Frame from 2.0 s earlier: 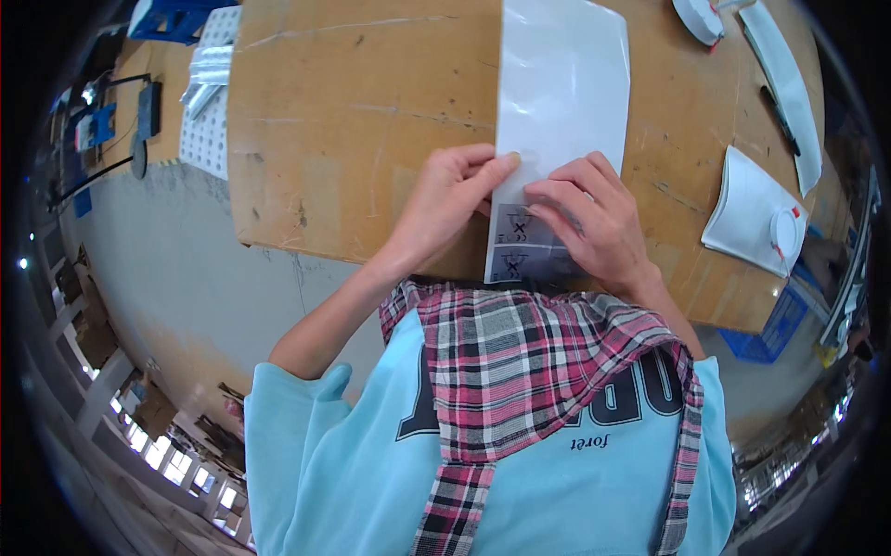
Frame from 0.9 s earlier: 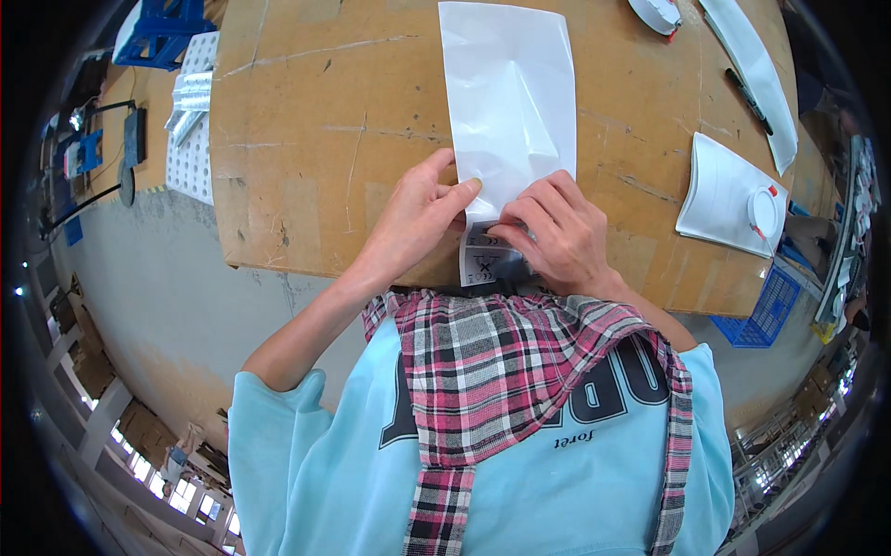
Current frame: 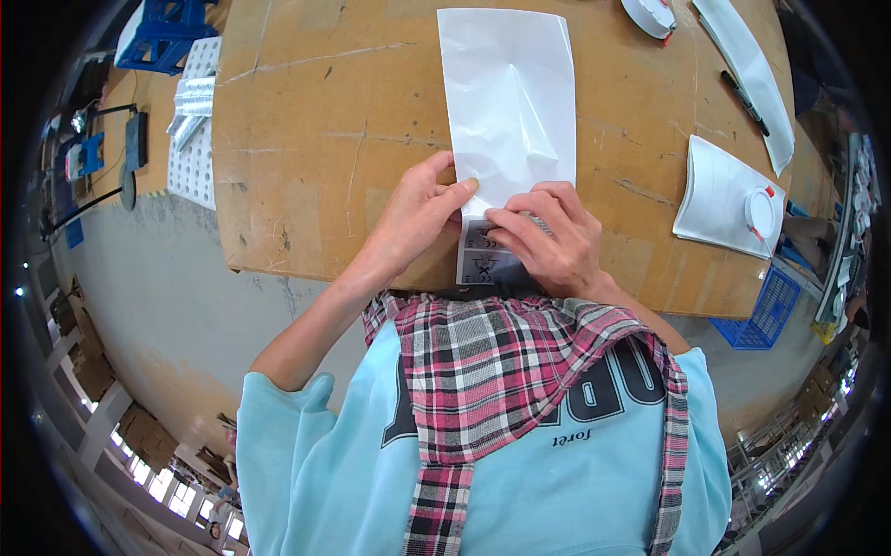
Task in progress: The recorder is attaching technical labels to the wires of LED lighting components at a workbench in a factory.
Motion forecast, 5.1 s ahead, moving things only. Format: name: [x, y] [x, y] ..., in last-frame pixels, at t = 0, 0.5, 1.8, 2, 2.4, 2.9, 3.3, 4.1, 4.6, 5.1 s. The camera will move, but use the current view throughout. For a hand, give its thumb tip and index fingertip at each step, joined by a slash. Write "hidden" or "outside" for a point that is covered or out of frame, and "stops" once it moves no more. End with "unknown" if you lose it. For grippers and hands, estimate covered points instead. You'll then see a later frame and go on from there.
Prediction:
silver printed label: [501, 234] [496, 241] [685, 134] [581, 114] [586, 132] [583, 100] [571, 70] [603, 97] [607, 94] [635, 87]
white LED downlight with red clips and wire: hidden hidden hidden hidden outside outside outside [570, 95] [565, 99] [543, 120]
left hand: [475, 181]/[479, 162] [480, 188]/[478, 166] [439, 176]/[422, 148] [404, 25]/[399, 21] unknown
right hand: [502, 232]/[503, 218] [499, 233]/[509, 223] [715, 92]/[706, 85] [608, 82]/[600, 80] [584, 113]/[578, 111] [587, 91]/[589, 71] [577, 53]/[579, 19] [610, 82]/[604, 14] [641, 121]/[648, 105] [666, 102]/[658, 105]

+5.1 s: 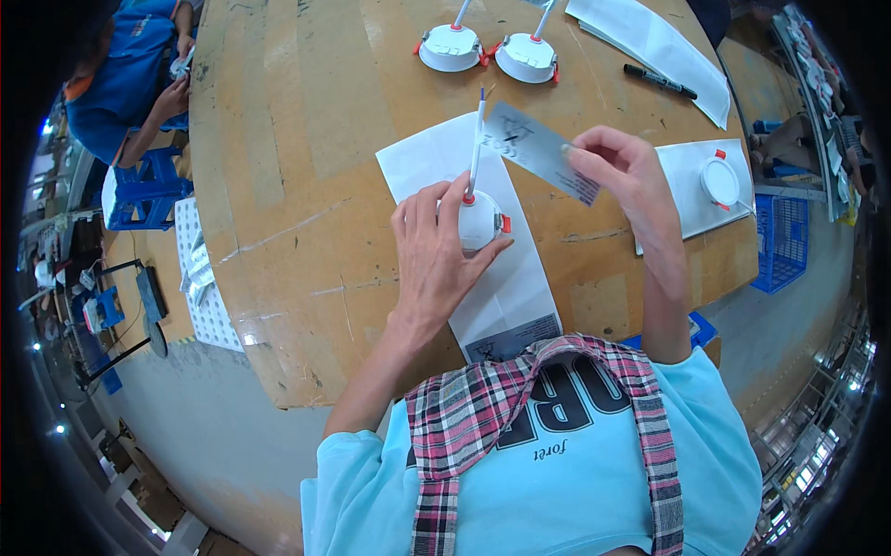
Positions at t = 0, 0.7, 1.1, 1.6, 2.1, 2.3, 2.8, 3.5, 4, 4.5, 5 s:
silver printed label: [539, 152] [479, 167] [476, 161] [474, 162] [474, 162] [474, 162] [475, 162] [471, 161] [479, 162] [473, 157] [469, 148]
left hand: [503, 249]/[467, 174] [453, 156]/[450, 151] [449, 149]/[449, 145] [447, 148]/[446, 143] [446, 148]/[448, 143] [445, 148]/[448, 142] [447, 148]/[450, 142] [450, 148]/[454, 139] [466, 147]/[468, 143] [472, 145]/[476, 144] [491, 201]/[481, 185]
right hand: [570, 152]/[568, 155] [506, 157]/[507, 155] [501, 153]/[498, 145] [498, 154]/[493, 146] [499, 153]/[490, 145] [499, 150]/[489, 144] [500, 150]/[488, 143] [500, 155]/[491, 143] [496, 156]/[495, 150] [498, 157]/[498, 155] [501, 151]/[501, 149]

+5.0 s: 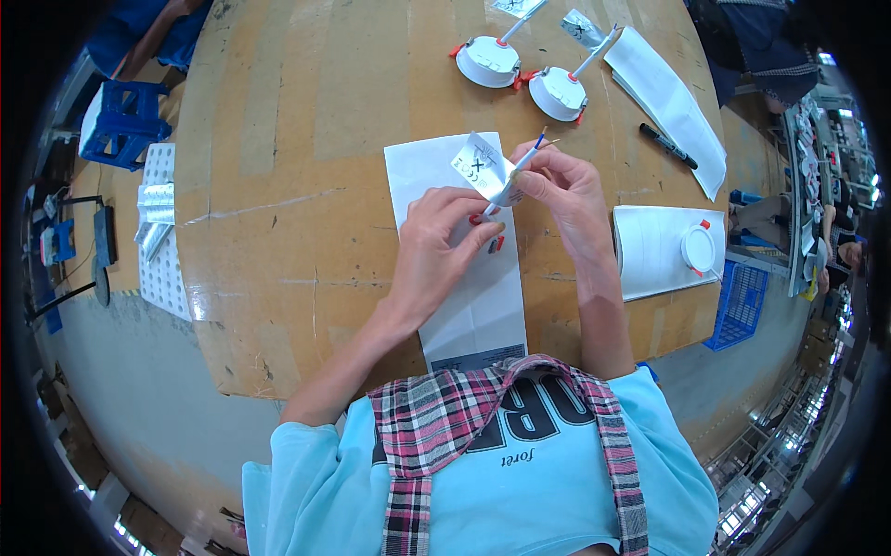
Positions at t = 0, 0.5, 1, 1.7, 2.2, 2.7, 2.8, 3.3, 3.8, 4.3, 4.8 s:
silver printed label: [484, 168] [468, 174] [477, 180] [498, 172] [505, 168] [513, 159] [519, 159] [521, 159] [518, 168] stops
left hand: [490, 225]/[484, 207] [495, 221]/[487, 209] [497, 222]/[491, 208] [508, 227]/[499, 208] [423, 147]/[432, 142] [444, 134]/[485, 148] [448, 137]/[489, 153] [461, 141]/[499, 160] [499, 123]/[502, 138] [514, 135]/[505, 152] [518, 143]/[506, 159]
right hand: [516, 179]/[515, 177] [514, 192]/[518, 176] [510, 189]/[511, 178] [531, 186]/[530, 176] [532, 186]/[534, 177] [546, 179]/[538, 175] [559, 174]/[554, 170] [527, 140]/[535, 129] [527, 153]/[534, 143] [527, 161]/[535, 150] [533, 183]/[542, 171]

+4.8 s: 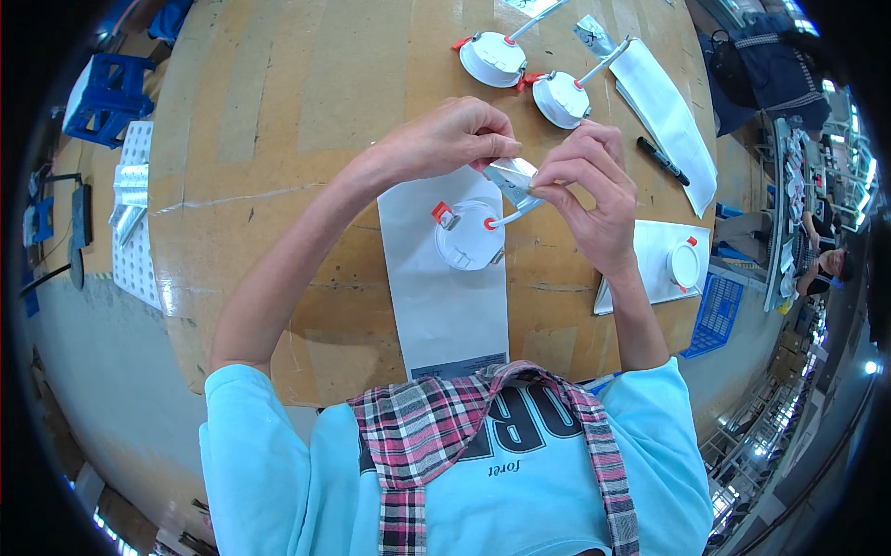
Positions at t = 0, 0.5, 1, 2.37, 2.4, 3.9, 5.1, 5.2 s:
silver printed label: [514, 181] [522, 196] [525, 193] [520, 158] [521, 157] [518, 153] stops
white LED downlight with red clips and wire: [469, 236] [455, 217] [464, 236] [480, 235] [480, 233] [468, 225] [458, 224] [457, 221]
left hand: [518, 147]/[502, 162] [514, 148]/[502, 151] [507, 114]/[514, 127] [511, 152]/[505, 120] [510, 152]/[505, 120] [502, 145]/[499, 116] [496, 136]/[500, 115] [494, 134]/[500, 112]
right hand: [531, 191]/[542, 180] [545, 232]/[555, 219] [561, 221]/[565, 211] [538, 154]/[533, 141] [542, 153]/[537, 139] [533, 145]/[530, 128] [531, 154]/[521, 101] [529, 151]/[518, 99]

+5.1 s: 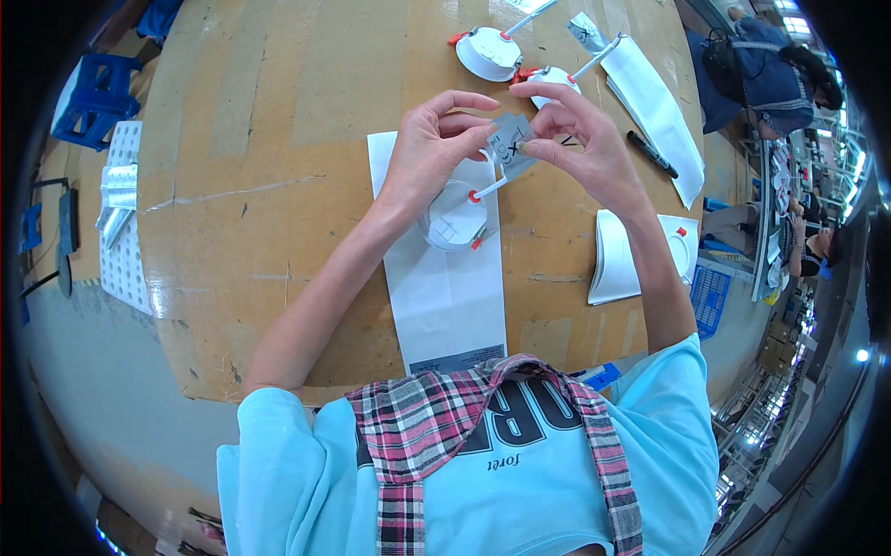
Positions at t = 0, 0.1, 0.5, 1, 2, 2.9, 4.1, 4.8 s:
silver printed label: [511, 145] [509, 143] [505, 146] [505, 145] [507, 135] [484, 141] [479, 134] [487, 142]
white LED downlight with red clips and wire: [454, 217] [453, 214] [453, 217] [453, 218] [462, 217] [473, 207] [475, 201] [481, 214]
left hand: [490, 129]/[494, 109] [489, 127]/[493, 106] [490, 132]/[494, 106] [490, 133]/[494, 105] [497, 166]/[478, 120] [497, 176]/[449, 97] [461, 121]/[456, 139] [464, 125]/[463, 142]
right hand: [526, 146]/[515, 94] [524, 144]/[513, 92] [518, 146]/[510, 91] [518, 148]/[506, 88] [521, 134]/[517, 83] [573, 106]/[588, 77] [522, 111]/[510, 122] [533, 117]/[515, 128]

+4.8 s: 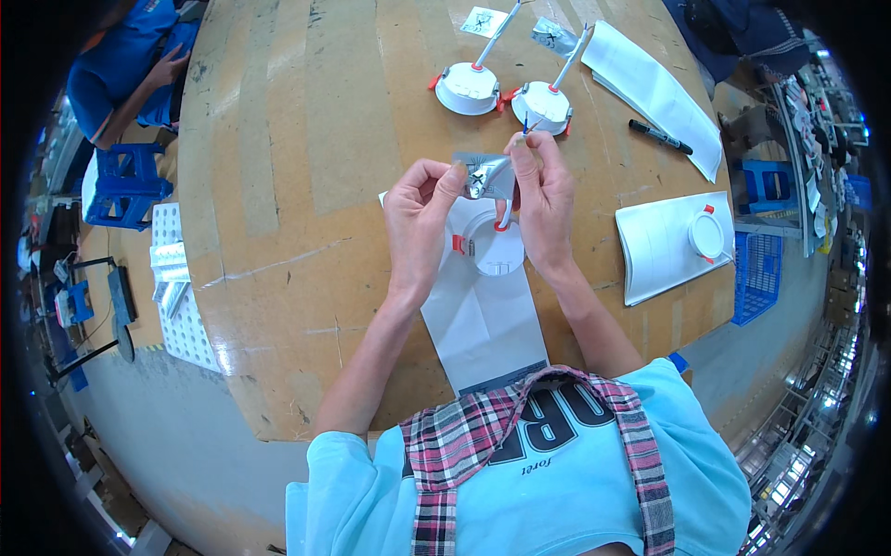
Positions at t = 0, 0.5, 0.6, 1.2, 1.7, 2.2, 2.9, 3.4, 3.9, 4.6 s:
white LED downlight with red clips and wire: [494, 245] [498, 250] [499, 248] [479, 245] [478, 247] [463, 244] [468, 247] [471, 251] [470, 259] [474, 265]
left hand: [459, 167]/[464, 182] [464, 168]/[470, 181] [469, 170]/[472, 183] [454, 156]/[470, 170] [467, 163]/[470, 174] [453, 157]/[461, 164] [446, 162]/[469, 164] [456, 163]/[463, 171] [453, 173]/[465, 180] [471, 208]/[452, 167]
right hand: [519, 142]/[509, 155] [507, 148]/[500, 148] [503, 153]/[497, 143] [492, 162]/[486, 159] [490, 166]/[487, 159] [492, 165]/[485, 163] [505, 157]/[499, 154] [525, 143]/[527, 119] [499, 161]/[495, 147] [491, 209]/[491, 192]

